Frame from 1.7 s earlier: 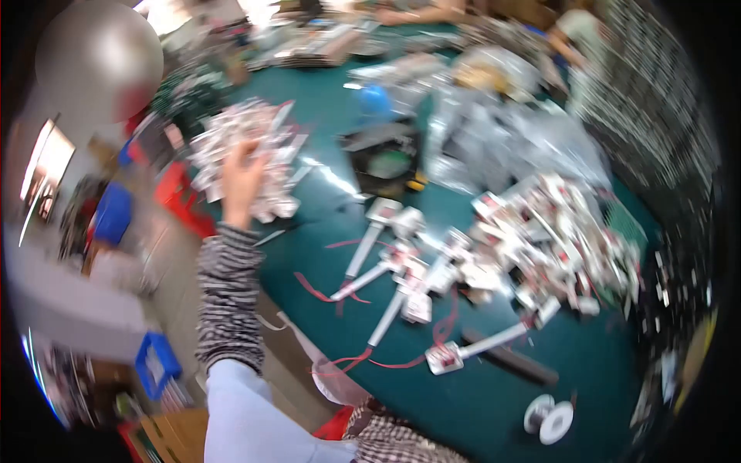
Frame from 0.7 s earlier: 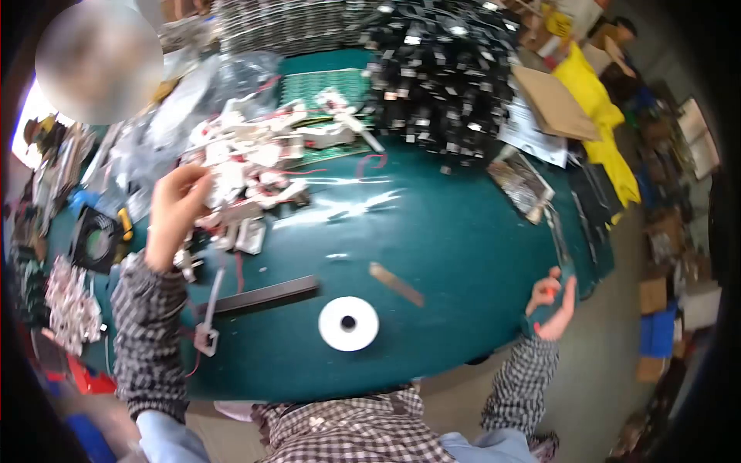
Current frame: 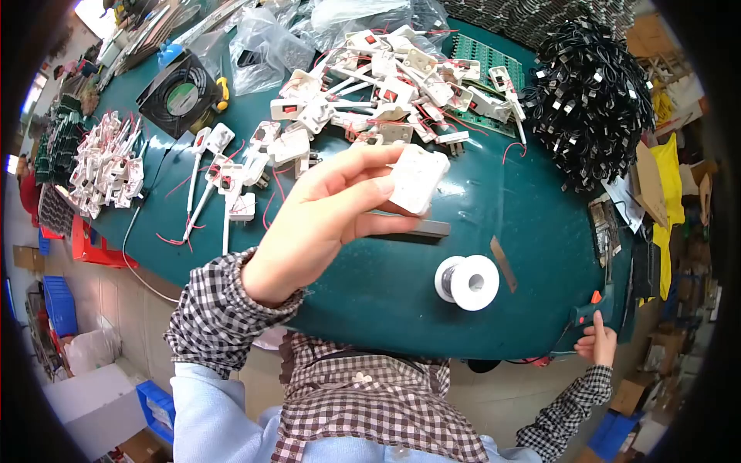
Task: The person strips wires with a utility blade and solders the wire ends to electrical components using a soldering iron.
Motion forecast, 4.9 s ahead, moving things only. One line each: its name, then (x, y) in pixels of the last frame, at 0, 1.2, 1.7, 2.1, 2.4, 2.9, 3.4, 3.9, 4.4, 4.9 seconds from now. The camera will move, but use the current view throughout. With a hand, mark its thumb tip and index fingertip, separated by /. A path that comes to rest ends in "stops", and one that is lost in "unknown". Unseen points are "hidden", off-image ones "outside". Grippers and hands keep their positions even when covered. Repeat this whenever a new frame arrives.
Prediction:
white plug assembly with stem and red wires: (502, 83) (504, 84) (471, 179) (478, 164) (493, 187) (463, 254) (462, 286) (500, 305) (476, 316) (472, 311)
left hand: (389, 181)/(405, 148) (205, 212)/(192, 189) (395, 257)/(402, 225) (422, 245)/(428, 218) (467, 238)/(461, 176) (453, 272)/(444, 211) (457, 336)/(462, 262) (480, 305)/(509, 270) (469, 293)/(504, 264) (467, 299)/(500, 260)
right hand: (600, 310)/(589, 325) (518, 111)/(524, 100) (494, 200)/(499, 179) (500, 176)/(499, 164) (528, 202)/(524, 182) (514, 252)/(514, 233) (516, 278)/(509, 268) (531, 332)/(533, 316) (499, 344)/(500, 329) (491, 345)/(496, 329)

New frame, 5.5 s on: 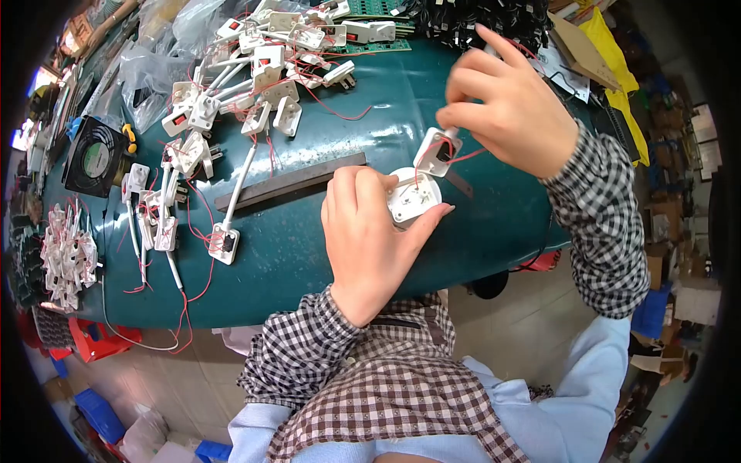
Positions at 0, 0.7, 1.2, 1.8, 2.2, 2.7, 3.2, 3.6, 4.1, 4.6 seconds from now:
white plug assembly with stem and red wires: (431, 168) (376, 178) (378, 201) (386, 209) (416, 193) (416, 189) (419, 193) (418, 191) stops
left hand: (431, 209)/(389, 185) (359, 152)/(346, 138) (333, 197)/(326, 190) (342, 178)/(339, 171) (406, 221)/(411, 202) (404, 207)/(403, 197) (398, 206)/(398, 196) (408, 208)/(407, 197) (406, 205)/(404, 198) (409, 201)/(404, 196)
right hand: (470, 121)/(455, 116) (397, 163)/(392, 134) (420, 210)/(426, 203) (434, 213)/(441, 207) (436, 209)/(436, 199) (443, 182)/(438, 161) (440, 183)/(434, 171) (437, 181)/(429, 166) (559, 155)/(572, 157) (566, 176)/(570, 209)

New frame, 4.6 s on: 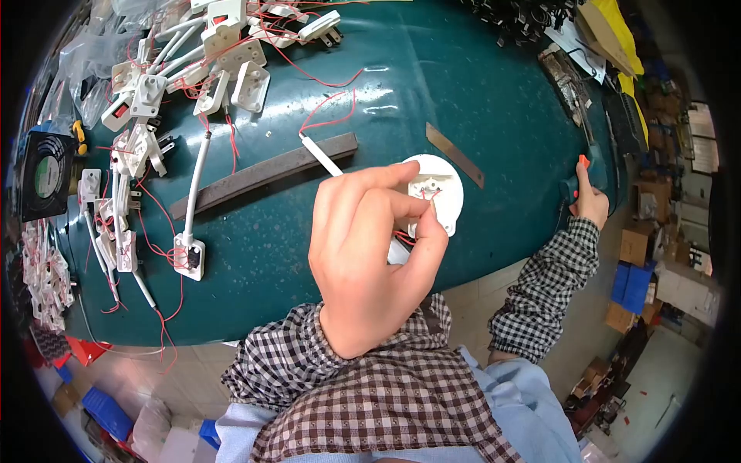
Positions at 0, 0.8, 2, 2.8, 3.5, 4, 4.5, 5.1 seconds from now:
green soldering gun: (593, 176) (610, 270) (579, 165) stops
utility blade: (455, 155) (455, 155) (497, 159) (473, 211) (452, 240) (447, 235) (442, 238) (437, 239)
left hand: (417, 211)/(413, 209) (412, 215)/(408, 213) (409, 223)/(411, 215) (410, 229)/(411, 220) (413, 246)/(411, 235) (414, 245)/(410, 235) unknown
right hand: (578, 163)/(577, 196) (606, 270)/(590, 232) (495, 176)/(495, 159) (493, 235)/(503, 208) (461, 242)/(471, 252) (461, 234)/(465, 244) (458, 239)/(463, 247) (454, 242)/(457, 249)

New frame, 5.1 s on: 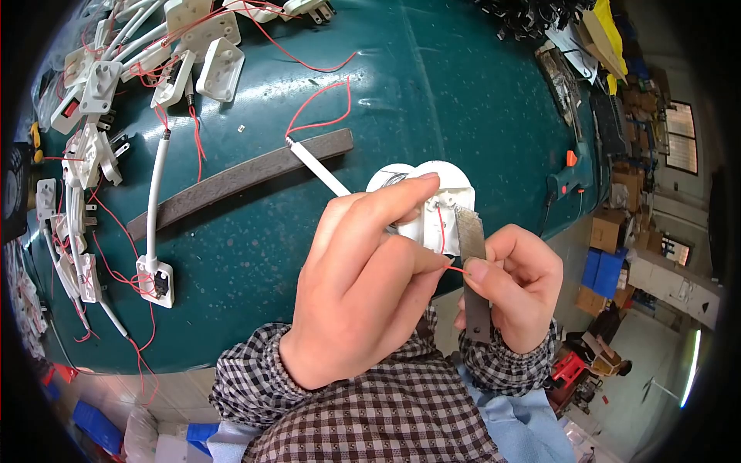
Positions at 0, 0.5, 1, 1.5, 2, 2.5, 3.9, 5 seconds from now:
green soldering gun: (580, 170) (580, 170) (580, 170) (580, 170) (580, 170) (580, 170) (617, 265) (573, 321)
utility blade: (474, 274) (474, 274) (471, 272) (471, 276) (468, 271) (490, 165) (481, 162) (481, 162)
white plug assembly with stem and red wires: hidden hidden (438, 220) (438, 219) (438, 219) (441, 218) (453, 213) (451, 210)
right hand: (470, 262)/(473, 268) (473, 261)/(475, 268) (470, 259)/(470, 267) (469, 263)/(468, 268) (468, 261)/(468, 266) (503, 171)/(509, 154) (592, 279)/(593, 235) (544, 347)/(539, 305)

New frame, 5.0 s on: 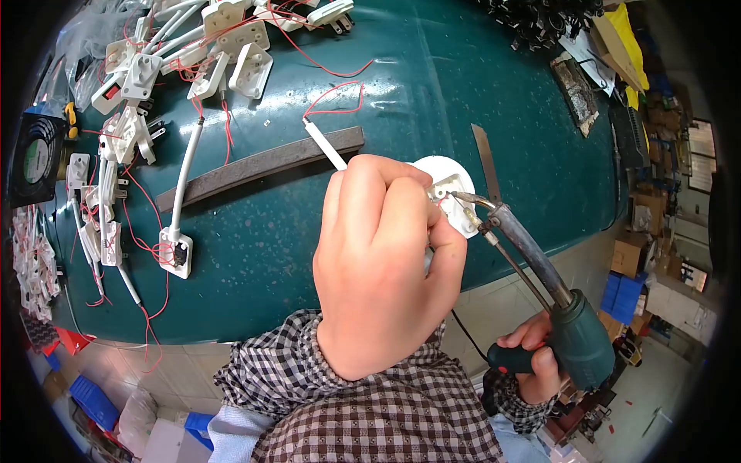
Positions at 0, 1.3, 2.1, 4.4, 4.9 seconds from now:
green soldering gun: (573, 324) (568, 327) (564, 337) stops
right hand: (542, 351)/(541, 309) (530, 353)/(535, 305) (518, 361)/(527, 321) (515, 358)/(519, 318) (523, 357)/(527, 316)

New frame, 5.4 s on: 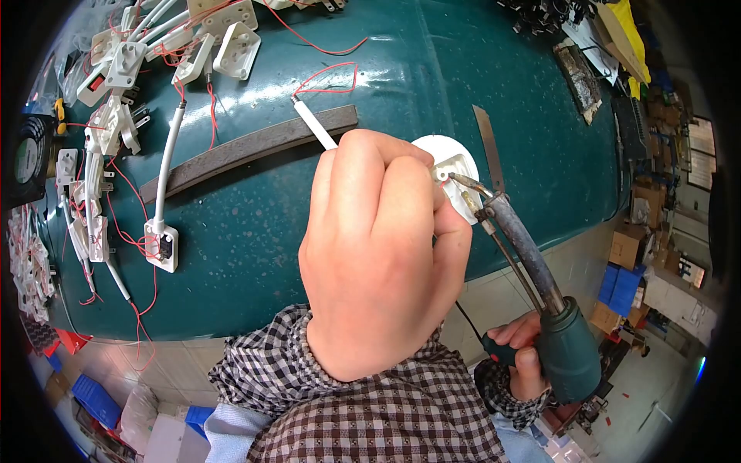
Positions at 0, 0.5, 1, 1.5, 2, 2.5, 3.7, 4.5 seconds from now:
green soldering gun: (563, 330) (565, 327) (560, 331) (578, 326) (675, 256) (637, 264) (573, 316) (574, 312)
left hand: (426, 203)/(424, 201) (425, 202)/(425, 200) (426, 203)/(426, 202) (423, 203)/(425, 202) (438, 209)/(428, 216) (439, 210)/(435, 211) (421, 201)/(422, 203) (423, 201)/(423, 202)
right hand: (519, 356)/(522, 317) (526, 349)/(527, 313) (516, 353)/(513, 327) (541, 348)/(530, 319) (660, 229)/(657, 213) (624, 270)/(618, 242) (536, 353)/(526, 324) (540, 342)/(533, 299)

